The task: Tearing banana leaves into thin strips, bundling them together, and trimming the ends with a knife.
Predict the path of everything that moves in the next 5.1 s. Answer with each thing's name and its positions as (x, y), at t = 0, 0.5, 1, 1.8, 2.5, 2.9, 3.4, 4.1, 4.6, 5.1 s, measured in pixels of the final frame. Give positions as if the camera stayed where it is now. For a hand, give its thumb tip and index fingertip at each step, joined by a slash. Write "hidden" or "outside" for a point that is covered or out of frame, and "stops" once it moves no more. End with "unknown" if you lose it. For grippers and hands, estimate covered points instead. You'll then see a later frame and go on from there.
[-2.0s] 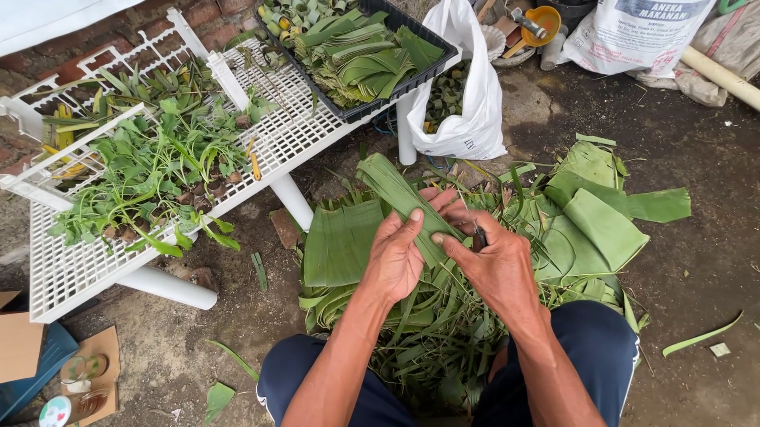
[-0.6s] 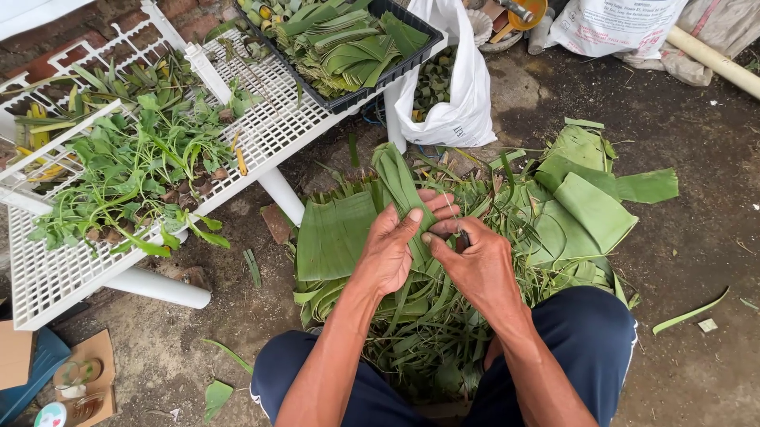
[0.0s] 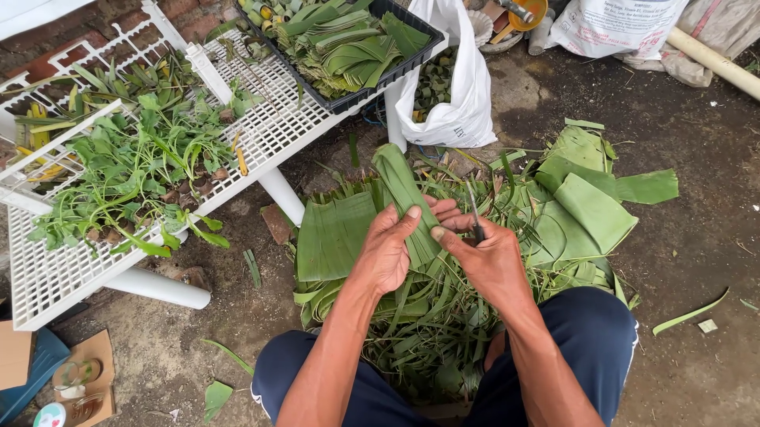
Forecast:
small black-handled knife: (477, 225) (526, 231) (479, 226) (473, 235) (452, 227) (442, 223) (458, 234) (479, 250) (451, 270) (446, 308)
bundle of banana leaf strips: (407, 204) (387, 192) (402, 201) (395, 192) (395, 197) (395, 197) (394, 199) (414, 196) (411, 198) (408, 207)
left hand: (420, 204)/(433, 198) (391, 193)/(408, 186) (412, 198)/(427, 193) (413, 207)/(415, 172) (398, 199)/(403, 173) (404, 200)/(411, 173) (403, 201)/(407, 175) (427, 212)/(433, 183) (413, 214)/(426, 176) (409, 215)/(422, 185)
right hand: (437, 239)/(440, 233) (489, 226)/(478, 231) (442, 232)/(443, 241) (446, 224)/(440, 237) (447, 243)/(424, 245) (444, 240)/(424, 244) (464, 240)/(432, 244) (450, 248)/(439, 254) (448, 250)/(439, 259) (446, 268)/(436, 268)

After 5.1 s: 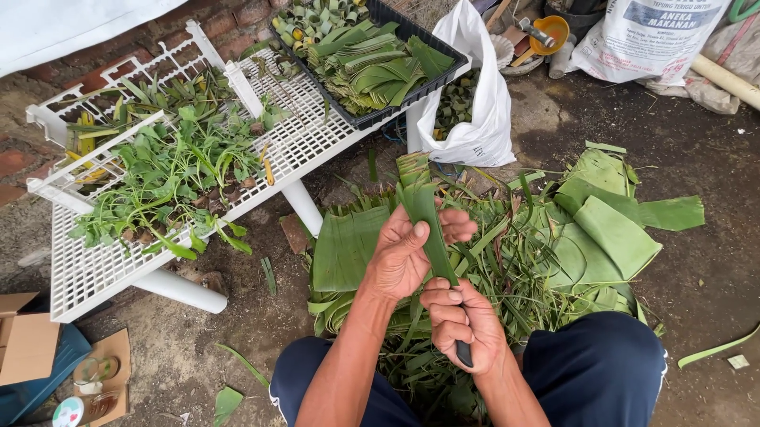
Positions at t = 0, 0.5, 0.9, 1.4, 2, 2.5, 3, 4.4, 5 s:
small black-handled knife: (460, 320) (459, 294) (469, 279) (462, 285) (468, 237) (509, 210) (490, 257) (456, 233) (452, 236)
bundle of banana leaf strips: (425, 219) (413, 221) (416, 224) (423, 234) (446, 241) (440, 245) (440, 251) (438, 256) (435, 245)
left hand: (427, 227)/(440, 198) (413, 210)/(420, 194) (423, 213)/(429, 200) (422, 210)/(437, 201) (455, 248)/(466, 237) (446, 241)/(453, 231) (450, 243)/(458, 240) (449, 236)/(458, 244) (445, 235)/(453, 235)
right hand: (460, 281)/(451, 281) (453, 274)/(429, 282) (435, 273)/(432, 273) (436, 280)/(431, 277) (470, 239)/(452, 223) (500, 226)/(483, 210) (493, 243)/(465, 222) (474, 248)/(454, 218) (470, 249)/(454, 212)

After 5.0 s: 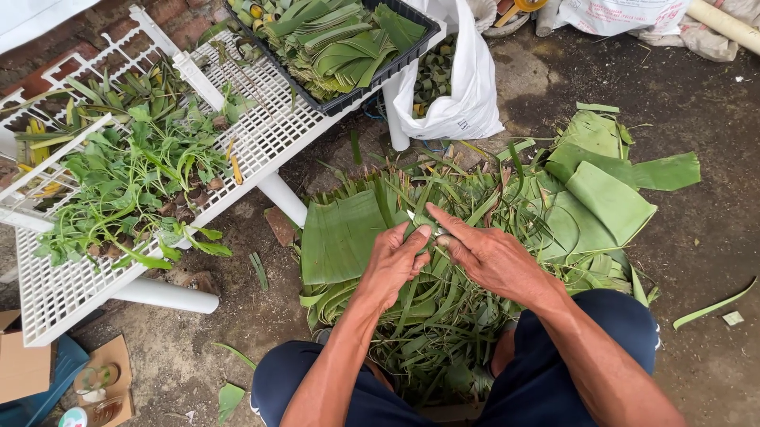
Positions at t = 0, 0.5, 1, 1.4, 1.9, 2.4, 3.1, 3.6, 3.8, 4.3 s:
small black-handled knife: (432, 229) (436, 233) (486, 225) (453, 251) (448, 242) (482, 215) (440, 222) (481, 200) (477, 217) (444, 250)
bundle of banana leaf strips: (417, 237) (415, 235) (419, 272) (429, 252) (433, 252) (407, 245) (416, 243) (401, 223) (349, 169) (341, 14)
left hand: (427, 227)/(436, 225) (427, 233)/(435, 230) (431, 290)/(431, 273) (436, 253)/(449, 260) (440, 252)/(452, 258) (413, 228)/(425, 223) (422, 230)/(435, 215) (404, 219)/(413, 208) (351, 167)/(361, 159) outside
right hand: (452, 241)/(433, 203) (451, 248)/(434, 198) (504, 242)/(487, 188) (474, 264)/(448, 224) (469, 261)/(446, 228) (491, 231)/(483, 183) (462, 235)/(437, 207) (494, 212)/(488, 181) (483, 231)/(487, 215) (451, 263)/(452, 249)

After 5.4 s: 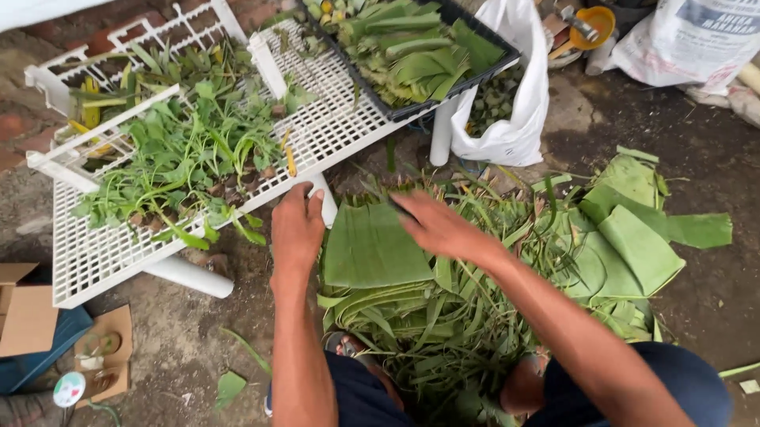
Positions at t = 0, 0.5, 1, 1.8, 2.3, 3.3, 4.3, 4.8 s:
small black-handled knife: (401, 209) (316, 115) (340, 113) stops
wide banana leaf piece: (397, 249) (397, 249) (397, 249) (397, 249) (397, 249) (406, 191) (476, 266) (476, 286)
split banana leaf piece: (348, 247) (348, 247) (348, 247) (348, 247) (348, 247) (348, 247) (433, 243) (415, 271)
left hand: (312, 191)/(307, 183) (316, 197)/(310, 189) (332, 213)/(327, 204) (418, 274)/(442, 293) (418, 252)/(417, 255) (372, 225)/(372, 216) (415, 280)/(426, 267) (442, 318)/(427, 304)
right hand: (406, 215)/(388, 194) (315, 153)/(323, 121) (452, 286)/(455, 270) (493, 297)/(495, 309) (489, 324)/(490, 327) (489, 300)/(487, 284) (487, 298)/(481, 307) (461, 310)/(464, 308)

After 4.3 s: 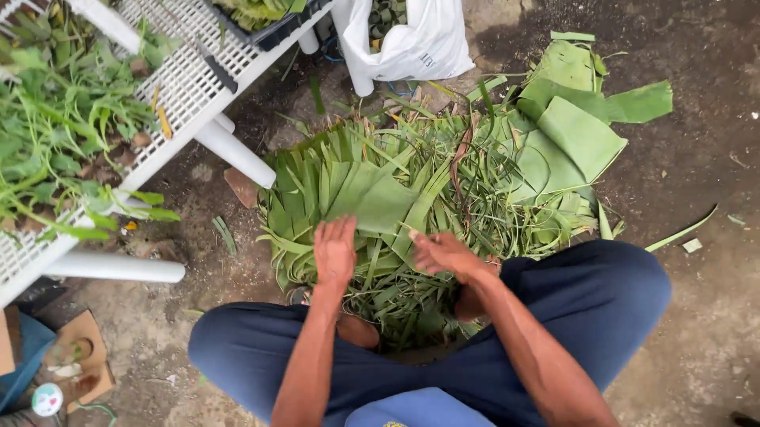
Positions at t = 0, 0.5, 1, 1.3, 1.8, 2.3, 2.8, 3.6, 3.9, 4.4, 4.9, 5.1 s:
wide banana leaf piece: (387, 204) (391, 233) (384, 248) (395, 234) (381, 242) (367, 241) (369, 243) (388, 241) (420, 237) (363, 242) (375, 235) (375, 236)
split banana leaf piece: (348, 192) (324, 240) stops
left hand: (344, 235)/(353, 219) (375, 266)/(359, 255) (376, 251)/(373, 240) (400, 251)/(392, 248) (388, 252)/(386, 241) (391, 252)/(388, 242) (392, 253)/(388, 242) (411, 261)/(417, 256) (405, 272)/(415, 272) (390, 250)/(398, 251) (384, 257)/(401, 254) (388, 250)/(401, 248)
right hand: (410, 235)/(414, 245) (401, 254)/(409, 251) (411, 257)/(415, 259) (415, 251)/(416, 245) (413, 247)/(416, 247) (411, 246)/(414, 249) (409, 248)/(414, 254) (414, 216)/(417, 212) (497, 184)/(495, 182) (401, 238)/(404, 242) (432, 210)/(438, 215) (423, 225)/(431, 223)

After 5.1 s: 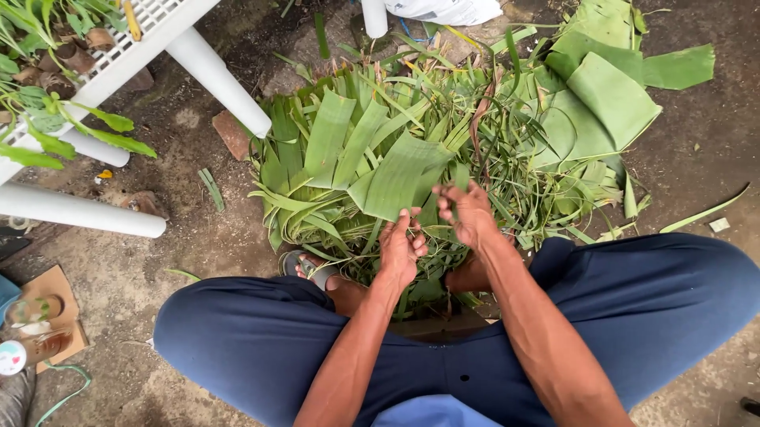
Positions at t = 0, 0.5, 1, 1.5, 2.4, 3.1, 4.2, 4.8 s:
wide banana leaf piece: (403, 177) (421, 180) (415, 177) (413, 179) (419, 181) (373, 170) (414, 183) (432, 185)
left hand: (402, 209)/(417, 208) (398, 205)/(397, 206) (400, 202)/(404, 201) (406, 209)/(408, 204) (415, 214)/(410, 203) (375, 207)/(374, 199) (403, 211)/(412, 211) (403, 206)/(408, 206)
right hand: (444, 185)/(453, 183) (425, 202)/(440, 201) (422, 205)/(444, 202) (425, 205)/(432, 203) (425, 187)/(428, 188) (446, 185)/(436, 182) (449, 195)/(450, 193) (432, 206)/(439, 203)

